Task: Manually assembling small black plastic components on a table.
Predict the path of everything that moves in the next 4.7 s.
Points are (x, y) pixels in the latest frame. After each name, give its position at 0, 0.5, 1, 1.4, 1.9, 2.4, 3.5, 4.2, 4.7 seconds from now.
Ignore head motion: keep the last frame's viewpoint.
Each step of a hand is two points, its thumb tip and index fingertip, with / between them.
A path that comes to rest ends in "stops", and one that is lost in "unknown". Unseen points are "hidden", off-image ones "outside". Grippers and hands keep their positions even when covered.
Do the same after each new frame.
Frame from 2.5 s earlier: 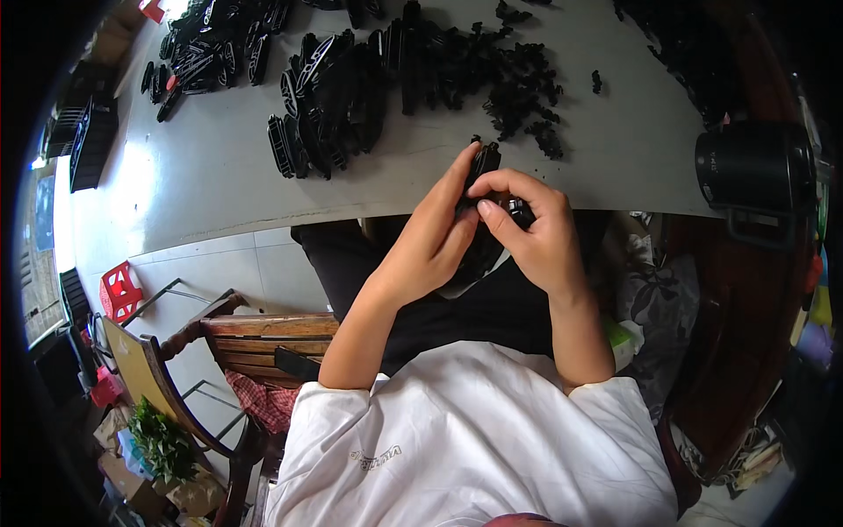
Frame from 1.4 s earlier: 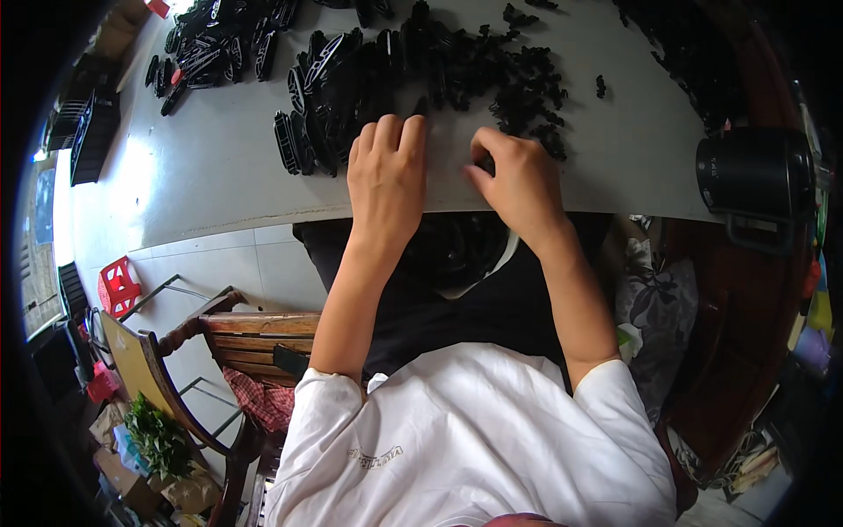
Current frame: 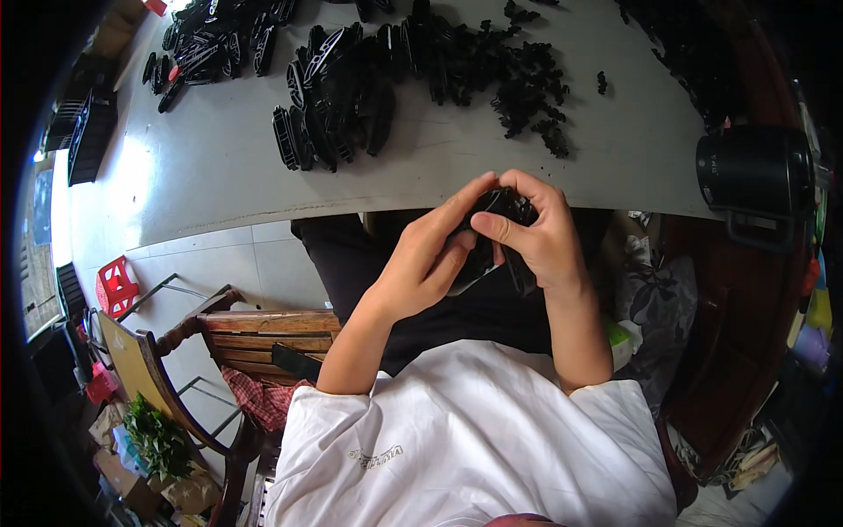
black oblong plastic housing: (379, 119) (408, 132) (438, 148) (473, 166) (487, 205) (553, 157) (514, 217) (528, 220) (579, 199)
black oblong plastic housing: hidden hidden (383, 104) (383, 104) (383, 104) hidden (472, 173) (482, 183) (533, 197)
small black plastic clip: hidden (559, 148) (508, 169) hidden hidden hidden hidden hidden hidden
left hand: (464, 243)/(482, 172) (382, 137)/(371, 92) (429, 169)/(429, 140) (467, 208)/(462, 136) (480, 232)/(493, 160) (397, 119)/(386, 99) (462, 208)/(456, 141) (475, 223)/(470, 154) (439, 176)/(453, 120)
right hand: (472, 216)/(483, 208) (570, 146)/(574, 144) (516, 175)/(513, 165) (477, 201)/(476, 191) (489, 210)/(492, 196) (537, 155)/(550, 137) (480, 214)/(477, 207) (480, 215)/(479, 202) (547, 183)/(548, 181)

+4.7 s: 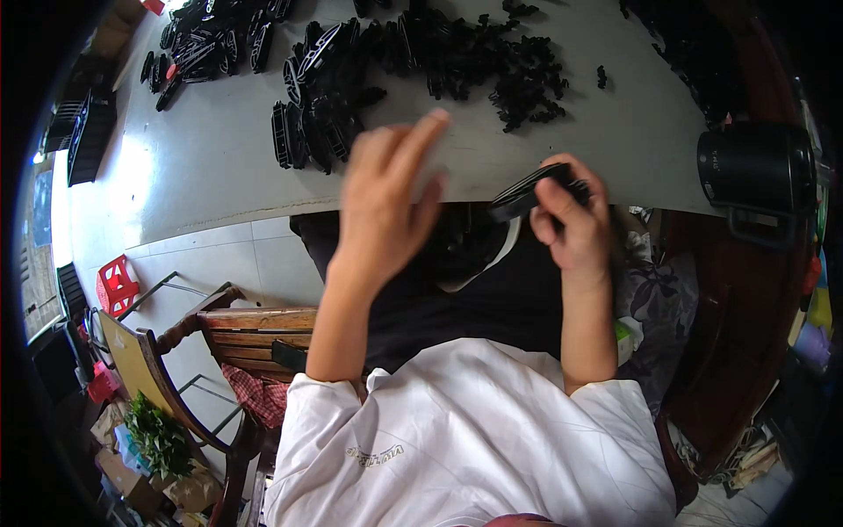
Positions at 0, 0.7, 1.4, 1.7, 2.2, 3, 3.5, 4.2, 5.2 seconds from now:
black oblong plastic housing: (574, 194) (568, 183) (511, 238) (512, 224) (521, 221) hidden hidden hidden hidden
black oblong plastic housing: (366, 97) (360, 105) (457, 174) (450, 165) (474, 185) hidden hidden hidden hidden
black oblong plastic housing: hidden hidden hidden hidden hidden hidden (401, 125) (468, 147) (550, 120)
left hand: (432, 173)/(444, 115) (340, 120)/(342, 101) (433, 165)/(460, 156) (437, 170)/(451, 145) (470, 222)/(466, 154) (437, 103)/(437, 74) (384, 133)/(410, 109) (455, 188)/(454, 120) (404, 96)/(428, 61)
right hand: (541, 178)/(543, 175) (536, 142)/(544, 139) (470, 210)/(471, 202) (477, 211)/(471, 202) (480, 206)/(484, 190) (456, 235)/(468, 211) (538, 123)/(549, 118) (468, 187)/(464, 171) (536, 114)/(535, 95)

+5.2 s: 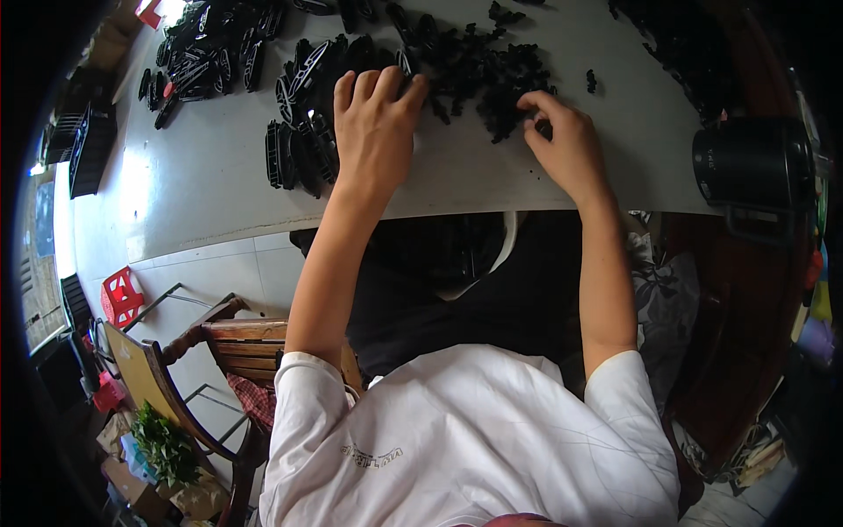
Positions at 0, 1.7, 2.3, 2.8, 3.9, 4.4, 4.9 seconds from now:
black oblong plastic housing: (543, 128) (550, 108) (561, 130) (559, 173) (500, 227) (491, 242) (488, 249)
black oblong plastic housing: hidden (393, 89) (435, 146) (438, 155) (465, 181) (451, 193) (451, 208)
left hand: (398, 109)/(421, 73) (399, 109)/(387, 86) (433, 159)/(438, 138) (435, 167)/(445, 145) (449, 214)/(453, 143) (449, 225)/(436, 158) (457, 242)/(448, 175)
right hand: (529, 123)/(527, 104) (527, 106)/(526, 91) (548, 126)/(542, 105) (524, 128)/(528, 123) (464, 184)/(467, 172) (458, 205)/(461, 206) (452, 218)/(461, 218)

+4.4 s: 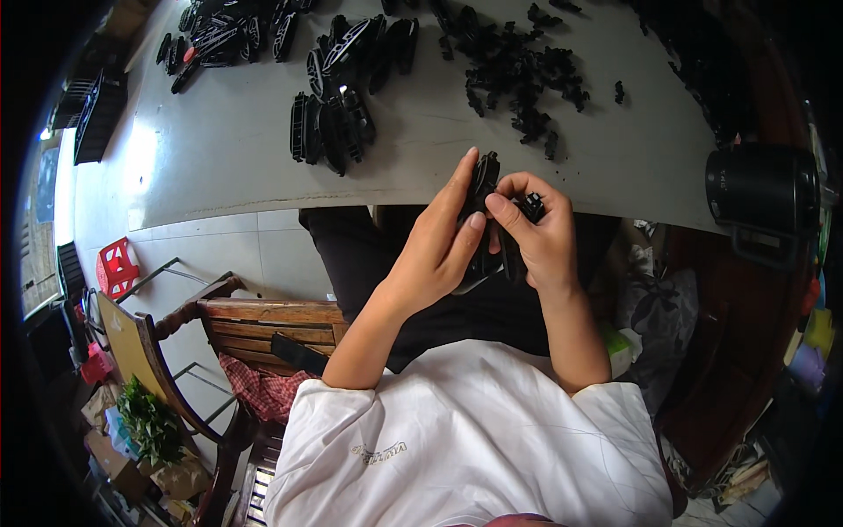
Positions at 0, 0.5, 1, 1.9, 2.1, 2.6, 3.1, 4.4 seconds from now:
black oblong plastic housing: (299, 126) (299, 126) (299, 126) hidden hidden (377, 120) (452, 185) (556, 177)
small black plastic clip: hidden hidden hidden (531, 182) (516, 186) (479, 182) (489, 190) hidden
left hand: (477, 216)/(472, 148) (482, 234)/(480, 166) (334, 174)/(344, 138) (276, 96)/(265, 103) (273, 98)/(265, 102) (347, 148)/(369, 152) (434, 205)/(467, 187) (347, 186)/(340, 130)
right hand: (489, 197)/(491, 199) (483, 210)/(489, 211) (521, 191)/(530, 181) (528, 184)/(534, 190) (517, 189)/(525, 197) (486, 182)/(482, 169) (492, 203)/(494, 188) (573, 181)/(569, 145)

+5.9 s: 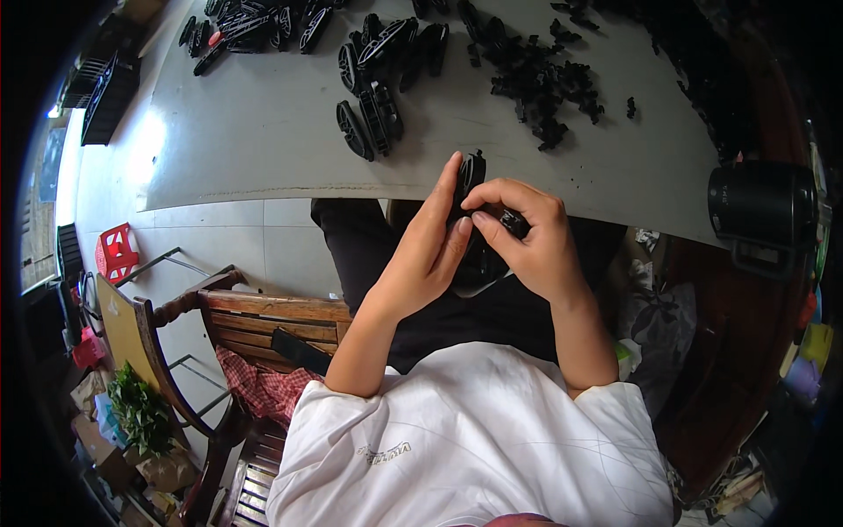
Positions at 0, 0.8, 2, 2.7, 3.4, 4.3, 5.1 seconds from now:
black oblong plastic housing: (514, 224) (566, 142) (492, 218) (501, 251) hidden hidden hidden
black oblong plastic housing: (469, 182) (539, 164) hidden hidden hidden hidden hidden
black oblong plastic housing: (353, 129) (358, 138) (421, 170) (468, 218) hidden hidden hidden
black oblong plastic housing: (373, 121) (373, 121) (373, 121) (373, 121) (367, 116) (431, 154) (469, 187)
left hand: (468, 222)/(454, 157) (334, 164)/(353, 107) (416, 196)/(410, 145) (454, 243)/(469, 188) (369, 142)/(360, 126) (426, 183)/(420, 135) (464, 217)/(461, 153)
right hand: (481, 214)/(478, 202) (546, 118)/(539, 124) (450, 209)/(450, 206) (465, 219)/(470, 221) (533, 132)/(528, 124) (454, 194)/(451, 185) (472, 186)/(487, 173)

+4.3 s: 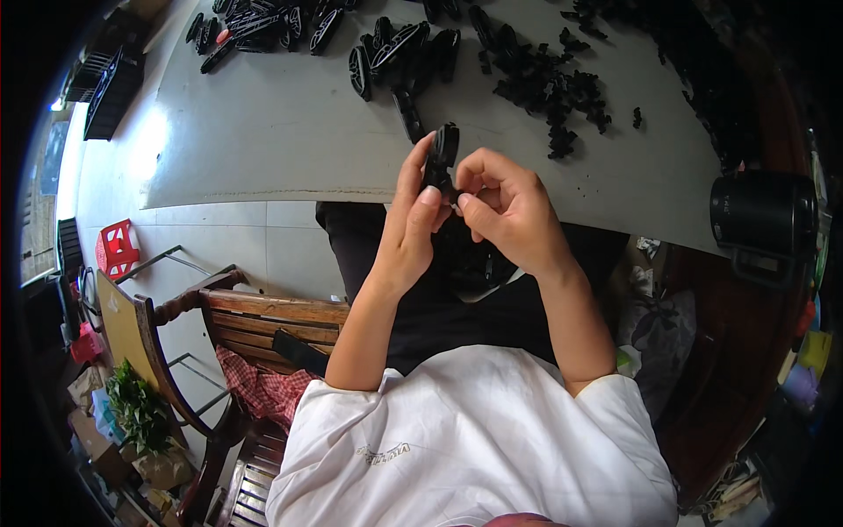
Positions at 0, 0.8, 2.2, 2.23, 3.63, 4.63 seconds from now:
black oblong plastic housing: (441, 161) (479, 195) (570, 170) (575, 173) (544, 208) (546, 224)
black oblong plastic housing: (408, 115) (408, 115) (450, 132) (451, 134) (511, 189) (547, 181)
black oblong plastic housing: (360, 72) (360, 72) (360, 72) (360, 72) (360, 72) (408, 145)
left hand: (435, 190)/(430, 141) (473, 224)/(470, 160) (421, 141)/(427, 122) (426, 143)/(431, 125) (496, 223)/(501, 158) (414, 157)/(405, 139)
right hand: (463, 201)/(461, 192) (482, 193)/(496, 181) (551, 164)/(559, 152) (552, 167)/(559, 155) (503, 193)/(516, 175) (509, 184)/(514, 183)

